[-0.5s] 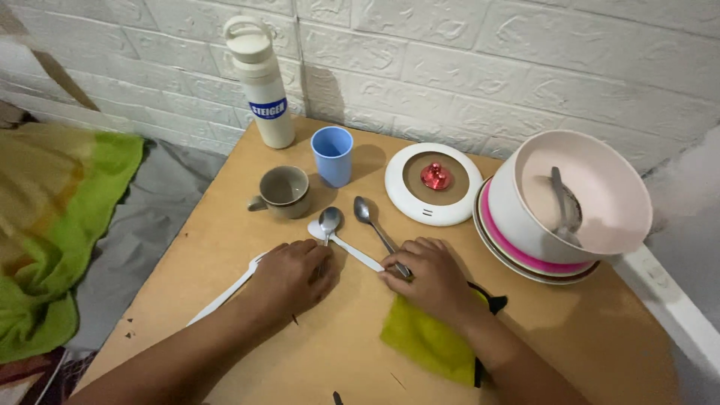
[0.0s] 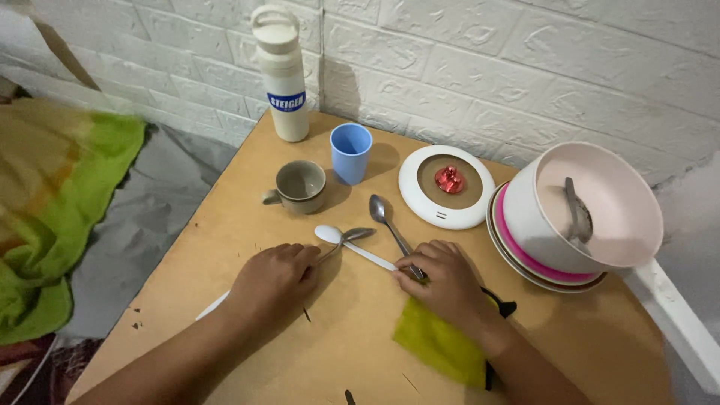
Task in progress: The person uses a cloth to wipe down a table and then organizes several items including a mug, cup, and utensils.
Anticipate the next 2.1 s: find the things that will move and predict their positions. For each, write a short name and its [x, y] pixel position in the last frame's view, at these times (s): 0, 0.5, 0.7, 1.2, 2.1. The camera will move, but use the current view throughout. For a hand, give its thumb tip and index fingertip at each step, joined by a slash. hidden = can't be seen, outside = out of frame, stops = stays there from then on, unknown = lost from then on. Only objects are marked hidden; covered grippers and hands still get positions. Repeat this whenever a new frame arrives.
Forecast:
metal spoon: [341, 242] [319, 226] [319, 225] [322, 226] [327, 226]
white plastic spoon: [357, 250] [360, 251] [359, 248] [354, 273] [359, 276]
metal spoon: [395, 234] [395, 234] [395, 234] [391, 239] [384, 246]
left hand: [316, 270]/[315, 262] [302, 250]/[305, 240] [304, 253]/[304, 244] [308, 261]/[308, 240] [313, 268]/[319, 246]

